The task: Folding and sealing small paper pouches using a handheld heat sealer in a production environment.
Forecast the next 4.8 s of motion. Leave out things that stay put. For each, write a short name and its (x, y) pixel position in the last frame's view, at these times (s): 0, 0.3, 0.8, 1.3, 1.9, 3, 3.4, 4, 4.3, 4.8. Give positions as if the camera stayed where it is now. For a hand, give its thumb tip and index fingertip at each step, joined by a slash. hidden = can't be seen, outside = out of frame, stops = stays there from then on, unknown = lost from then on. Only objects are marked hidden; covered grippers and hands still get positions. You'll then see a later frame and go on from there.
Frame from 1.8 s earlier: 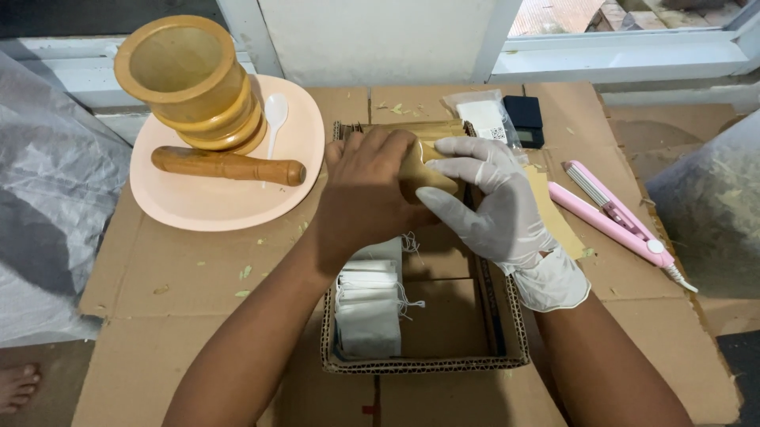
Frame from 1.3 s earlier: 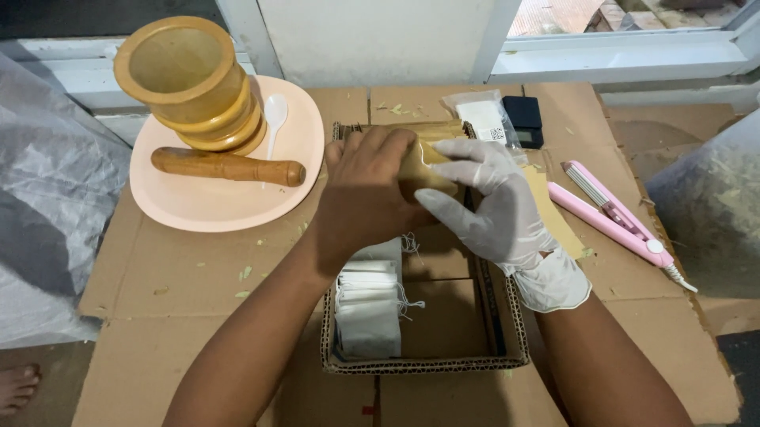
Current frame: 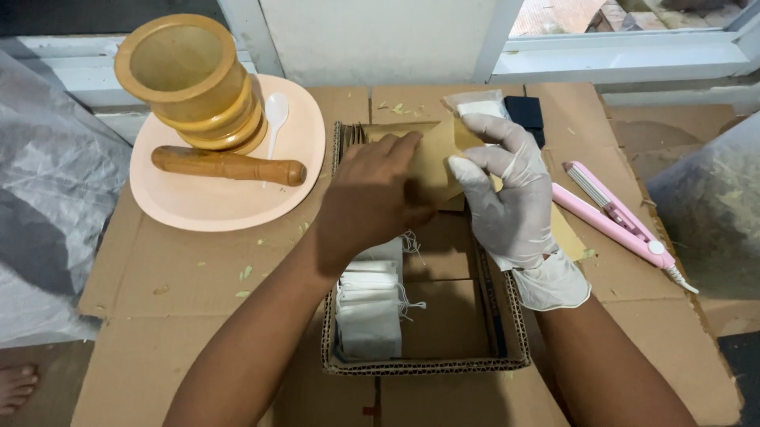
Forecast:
brown paper pouch: (435, 166) (438, 161) (442, 160) (429, 163) (429, 164) (430, 181) (422, 179) stops
left hand: (431, 218)/(418, 139) (436, 217)/(417, 122) (424, 220)/(423, 126) (434, 216)/(416, 101) (436, 204)/(425, 107) (426, 165)/(425, 148) (396, 167)/(408, 147) (400, 169)/(406, 136) (406, 175)/(404, 136) (402, 174)/(397, 131)
right hand: (456, 159)/(459, 167) (465, 148)/(470, 159) (469, 147)/(469, 163) (443, 162)/(448, 149) (435, 174)/(451, 147) (455, 169)/(459, 125) (460, 161)/(457, 141) (455, 162)/(457, 136) (451, 162)/(455, 135) (449, 160)/(456, 134)

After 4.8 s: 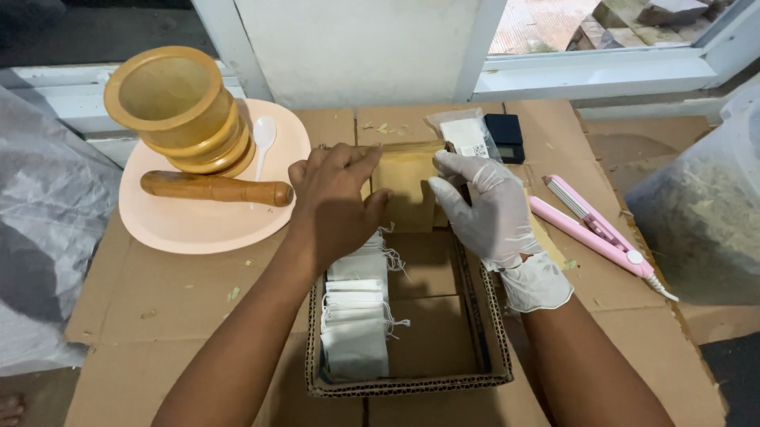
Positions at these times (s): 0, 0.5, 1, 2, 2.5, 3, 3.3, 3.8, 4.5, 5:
brown paper pouch: (405, 193) (408, 192) (438, 226) (429, 215) (423, 217) (437, 245) (437, 245) (437, 245) (437, 245) (434, 215)
pink handheld heat sealer: (590, 229) (590, 229) (590, 229) (590, 229) (590, 229) (590, 229) (590, 229) (581, 210) (598, 184) (539, 193)
left hand: (385, 196)/(379, 154) (385, 190)/(383, 155) (403, 223)/(431, 171) (399, 228)/(415, 177) (410, 239)/(432, 167) (526, 217)/(543, 179) (558, 204)/(563, 196) (567, 231)/(562, 200) (548, 207)/(570, 145) (439, 192)/(450, 165)
right hand: (430, 181)/(436, 156) (435, 175)/(439, 151) (453, 194)/(441, 182) (451, 192)/(456, 166) (437, 227)/(430, 185) (554, 203)/(565, 171) (562, 203)/(578, 173) (561, 228)/(588, 205) (565, 196)/(586, 152) (498, 208)/(517, 160)

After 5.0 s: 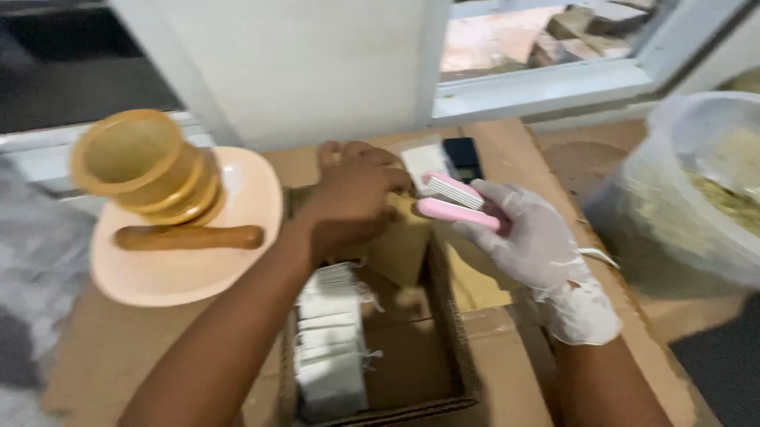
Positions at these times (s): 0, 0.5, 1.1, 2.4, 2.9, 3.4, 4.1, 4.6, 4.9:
brown paper pouch: (398, 243) (379, 243) (378, 241) (378, 246) (379, 250) stops
pink handheld heat sealer: (489, 215) (433, 216) (421, 220) (407, 226) (406, 224) (408, 231) stops
left hand: (399, 221)/(407, 194) (371, 229)/(363, 210) (350, 231)/(347, 228) (354, 239)/(346, 239) (363, 242)/(347, 244) (366, 247)/(351, 248) (365, 244)/(354, 245) (363, 243)/(354, 247) (365, 247)/(360, 239)
right hand: (454, 232)/(468, 185) (407, 233)/(415, 191) (401, 230)/(411, 208) (389, 233)/(400, 223) (388, 235)/(398, 212) (386, 250)/(394, 210) (385, 247)/(393, 212) (385, 245)/(393, 212) (389, 246)/(395, 219)

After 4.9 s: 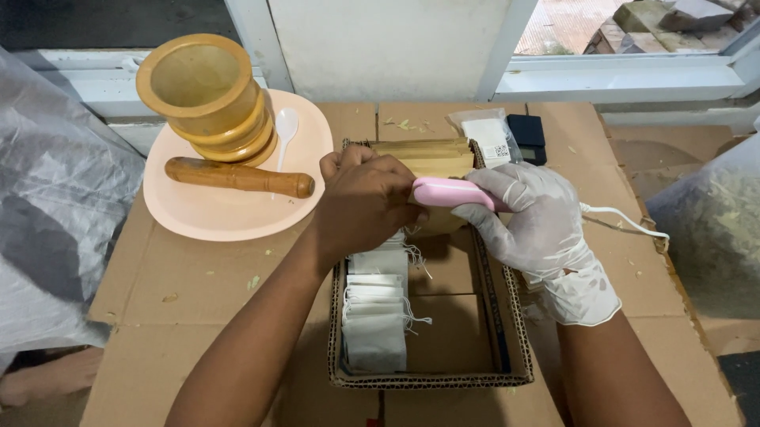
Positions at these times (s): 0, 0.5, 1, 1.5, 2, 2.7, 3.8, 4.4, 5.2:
left hand: (424, 210)/(419, 202) (433, 210)/(427, 182) (438, 213)/(422, 194) (449, 223)/(447, 190) (451, 227)/(447, 162) (433, 210)/(436, 186) (433, 207)/(428, 152) (434, 211)/(433, 188) (443, 212)/(436, 191)
right hand: (455, 211)/(467, 183) (459, 201)/(477, 202) (452, 205)/(467, 197) (454, 210)/(470, 197) (460, 207)/(471, 194) (454, 215)/(470, 185) (460, 217)/(473, 171) (459, 208)/(478, 202) (466, 203)/(505, 218)

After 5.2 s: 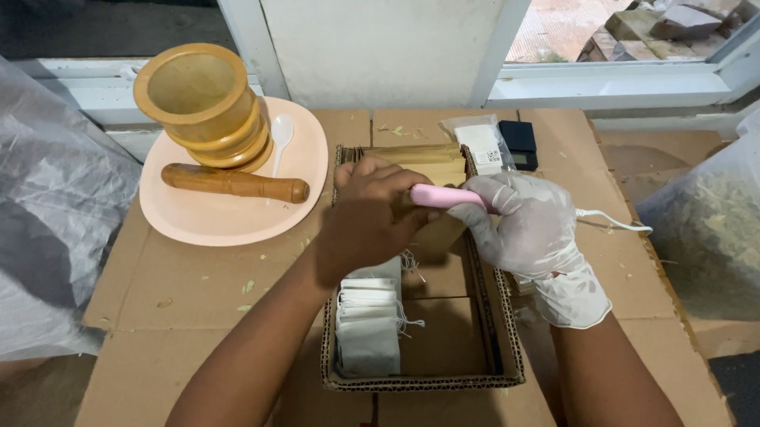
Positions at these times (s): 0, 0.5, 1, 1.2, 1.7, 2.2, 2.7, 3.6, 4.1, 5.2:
left hand: (434, 216)/(427, 195) (429, 216)/(425, 178) (428, 213)/(417, 196) (426, 213)/(415, 198) (426, 214)/(416, 197) (430, 198)/(418, 197) (426, 193)/(425, 190) (425, 193)/(419, 180) (432, 195)/(416, 183) (430, 197)/(416, 216)
right hand: (456, 207)/(495, 221) (454, 212)/(479, 212) (453, 210)/(478, 211) (452, 210)/(479, 211) (453, 211)/(481, 213) (453, 211)/(463, 185) (469, 191)/(491, 135) (454, 197)/(465, 163) (455, 199)/(481, 190) (449, 190)/(480, 179)

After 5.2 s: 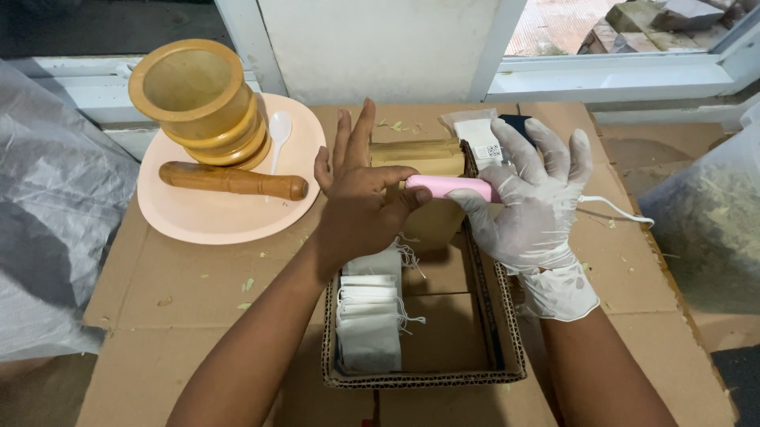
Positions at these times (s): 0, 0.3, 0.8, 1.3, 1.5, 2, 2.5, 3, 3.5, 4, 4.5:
brown paper pouch: (435, 216) (434, 215) (431, 213) (434, 214) (433, 215) (432, 215) (432, 214) (432, 213) (432, 213) (428, 205) (425, 200)
pink handheld heat sealer: (481, 190) (481, 189) (479, 188) (480, 188) (480, 189) (479, 189) (479, 189) (480, 189) (480, 188) (476, 183) (489, 166)
left hand: (430, 191)/(416, 210) (429, 193)/(423, 196) (427, 189)/(420, 192) (428, 188)/(421, 187) (427, 189)/(419, 191) (427, 190)/(420, 183) (425, 190)/(421, 186) (425, 192)/(422, 189) (428, 193)/(420, 184) (403, 200)/(417, 146) (395, 186)/(414, 163)
right hand: (449, 184)/(481, 172) (446, 186)/(481, 172) (445, 187)/(479, 179) (450, 190)/(484, 184) (448, 186)/(479, 176) (448, 187)/(482, 181) (449, 189)/(481, 183) (447, 187)/(478, 177) (454, 194)/(480, 173) (458, 195)/(475, 167) (475, 190)/(497, 136)

